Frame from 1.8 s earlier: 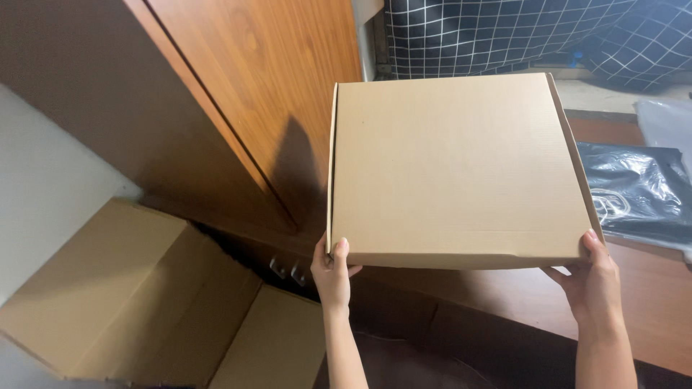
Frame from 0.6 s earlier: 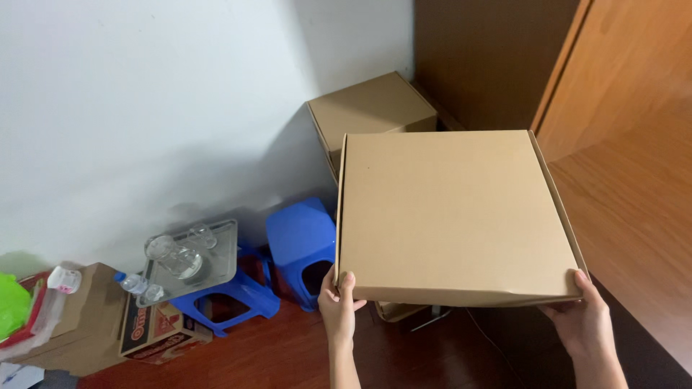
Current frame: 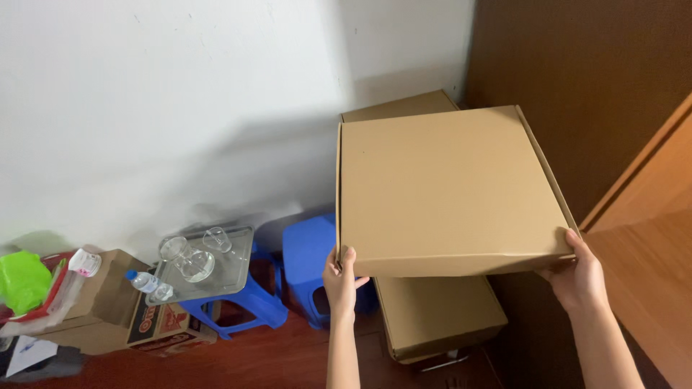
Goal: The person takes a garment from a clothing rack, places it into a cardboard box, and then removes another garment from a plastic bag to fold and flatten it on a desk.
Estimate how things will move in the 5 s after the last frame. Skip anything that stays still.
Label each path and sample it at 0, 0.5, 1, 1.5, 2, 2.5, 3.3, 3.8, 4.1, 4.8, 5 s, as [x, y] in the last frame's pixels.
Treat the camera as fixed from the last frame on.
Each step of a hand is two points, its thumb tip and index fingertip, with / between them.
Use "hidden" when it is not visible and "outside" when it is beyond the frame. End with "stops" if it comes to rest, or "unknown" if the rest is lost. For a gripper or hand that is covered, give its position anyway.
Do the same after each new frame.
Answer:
flat brown cardboard box: [446, 189] [427, 139] [416, 119] [408, 109] [410, 109] [408, 119] [408, 119] [408, 119] [408, 119] [408, 119] hidden
left hand: [352, 250]/[343, 242] [370, 172]/[361, 184] [363, 145]/[359, 154] [364, 133]/[351, 144] [365, 136]/[351, 146] [366, 130]/[367, 130] [532, 172]/[538, 170] [691, 344]/outside outside outside outside
right hand: [567, 232]/[557, 226] [515, 140]/[512, 144] [491, 111]/[493, 121] [478, 100]/[480, 110] [477, 93]/[479, 105] [531, 96]/[522, 94] outside outside outside outside outside

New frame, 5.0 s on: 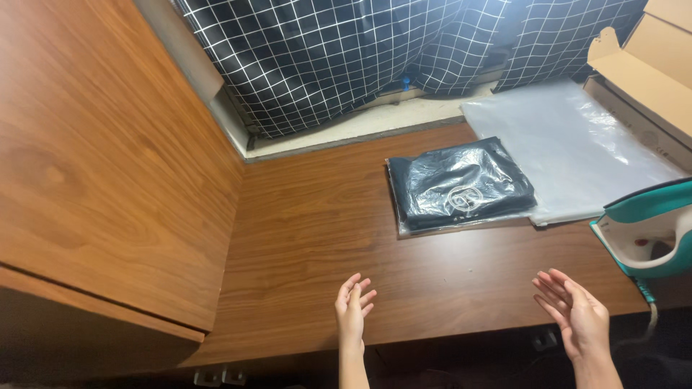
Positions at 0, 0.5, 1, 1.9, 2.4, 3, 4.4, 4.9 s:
folded dark garment with white logo: [460, 184] [460, 184] [460, 183] [417, 168] [415, 156] stops
clear plastic zip bag: [462, 189] [462, 189] [462, 186] [417, 170] [416, 159] [418, 164] [425, 183] [425, 186]
left hand: [356, 284]/[360, 276] [386, 236]/[384, 231] [400, 209]/[402, 216] [358, 188]/[358, 193] [362, 182]/[358, 188] [366, 202]/[361, 198] [367, 190]/[356, 191] [378, 238]/[379, 243]
right hand: [566, 282]/[550, 275] [560, 211]/[552, 207] [537, 188]/[544, 193] [475, 171]/[478, 178] [472, 162]/[478, 172] [482, 185]/[485, 182] [479, 176]/[477, 176] [499, 220]/[496, 229]

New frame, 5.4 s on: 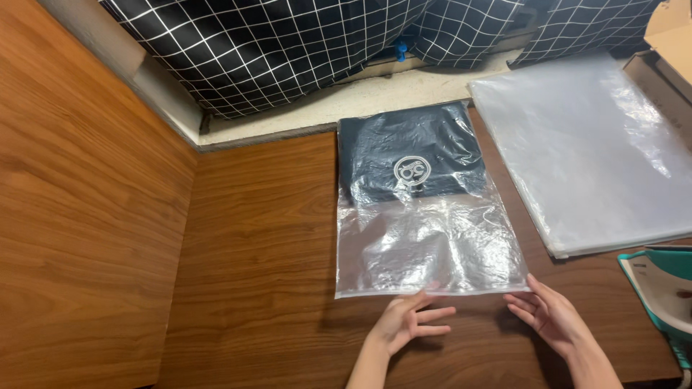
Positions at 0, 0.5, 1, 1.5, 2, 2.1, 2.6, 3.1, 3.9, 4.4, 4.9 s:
clear plastic zip bag: [422, 202] [407, 201] [408, 205] [409, 205] [410, 207] [409, 207] [409, 207] [404, 212] [386, 210] [378, 217] [379, 219]
left hand: [427, 290]/[439, 296] [486, 302]/[484, 305] [483, 296]/[485, 305] [433, 289]/[434, 302] [351, 293]/[357, 307] [341, 293]/[347, 305] [331, 285]/[349, 287] [395, 287]/[395, 299] [325, 269]/[322, 276] [366, 277]/[366, 268] [360, 235]/[362, 228]
right hand: [528, 280]/[518, 282] [482, 292]/[489, 312] [498, 292]/[506, 317] [506, 292]/[515, 315] [511, 289]/[522, 315] [511, 291]/[520, 314] [497, 296]/[484, 293] [491, 277]/[512, 250] [411, 299]/[390, 278] [390, 312]/[374, 287] [413, 279]/[400, 262]

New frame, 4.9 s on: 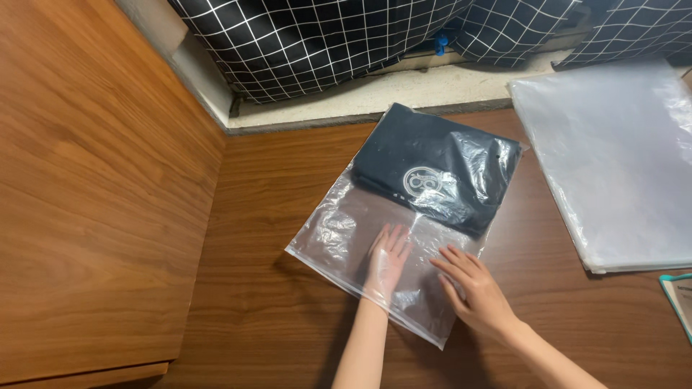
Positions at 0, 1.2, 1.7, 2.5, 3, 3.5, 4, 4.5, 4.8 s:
folded dark garment with white logo: [437, 169] [428, 164] [427, 195] [387, 238] [311, 254] [300, 238] [293, 238] stops
clear plastic zip bag: [409, 216] [404, 210] [402, 217] [469, 208] [491, 191] [485, 194] [492, 160] [459, 157] [458, 162]
left hand: [387, 231]/[388, 224] [402, 175]/[416, 177] [401, 213]/[401, 202] [334, 222]/[343, 222] [275, 225]/[277, 226] [273, 208]/[249, 176] [436, 219]/[422, 192] [436, 228]/[430, 210] [387, 229]/[370, 217]
right hand: [443, 280]/[430, 261] [469, 118]/[469, 124] [467, 141]/[474, 147] [560, 140]/[571, 142] [598, 139]/[609, 141] [596, 142]/[599, 138] [597, 91]/[606, 66] [458, 215]/[465, 194] [469, 222]/[468, 198]

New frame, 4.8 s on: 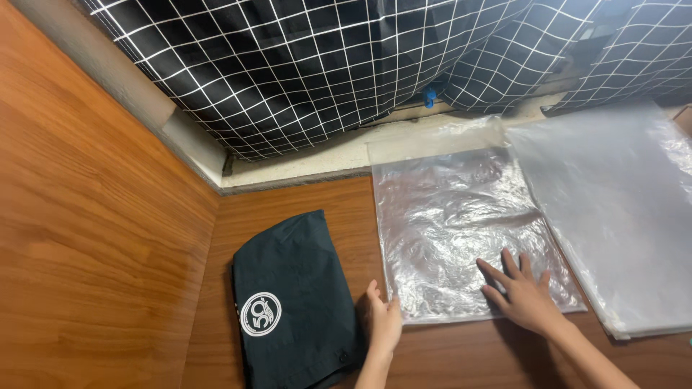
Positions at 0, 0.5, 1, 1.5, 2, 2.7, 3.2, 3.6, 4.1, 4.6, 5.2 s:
clear plastic zip bag: [463, 221] [463, 229] [460, 234] [453, 234] [458, 240] [465, 268] [457, 262] [464, 281] [463, 264] [455, 233] [454, 224]
left hand: [393, 297]/[374, 282] [397, 320]/[393, 295] [402, 322]/[393, 298] [381, 321]/[371, 294] [375, 334]/[370, 305] [458, 316]/[441, 287] [426, 315]/[411, 286] [425, 301]/[418, 276] [439, 266]/[429, 242] [422, 203]/[415, 181] [422, 187]/[414, 168]
right hand: [482, 288]/[478, 261] [434, 324]/[429, 340] [407, 327]/[405, 327] [454, 317]/[457, 317] [581, 325]/[585, 327] [467, 312]/[461, 287] [529, 303]/[519, 277] [522, 301]/[511, 279] [467, 265]/[459, 243] [478, 196]/[474, 178] [432, 182]/[431, 166]

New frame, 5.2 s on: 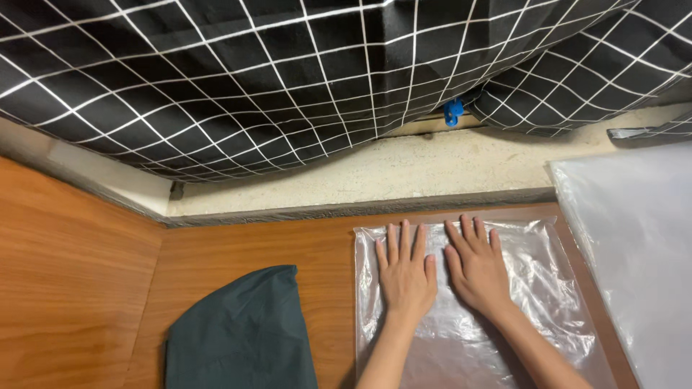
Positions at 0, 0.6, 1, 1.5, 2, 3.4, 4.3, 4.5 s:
clear plastic zip bag: [476, 322] [475, 331] [477, 342] [472, 365] outside outside outside outside
left hand: [433, 257]/[423, 226] [372, 250]/[358, 222] [424, 289]/[411, 253] [417, 337]/[411, 303] [365, 377]/[356, 364] [565, 316]/[555, 296] [613, 303]/[603, 298] [609, 300]/[601, 295]
right hand: [447, 248]/[447, 222] [521, 239]/[531, 213] [488, 278]/[479, 248] [533, 322]/[528, 289] outside outside outside outside

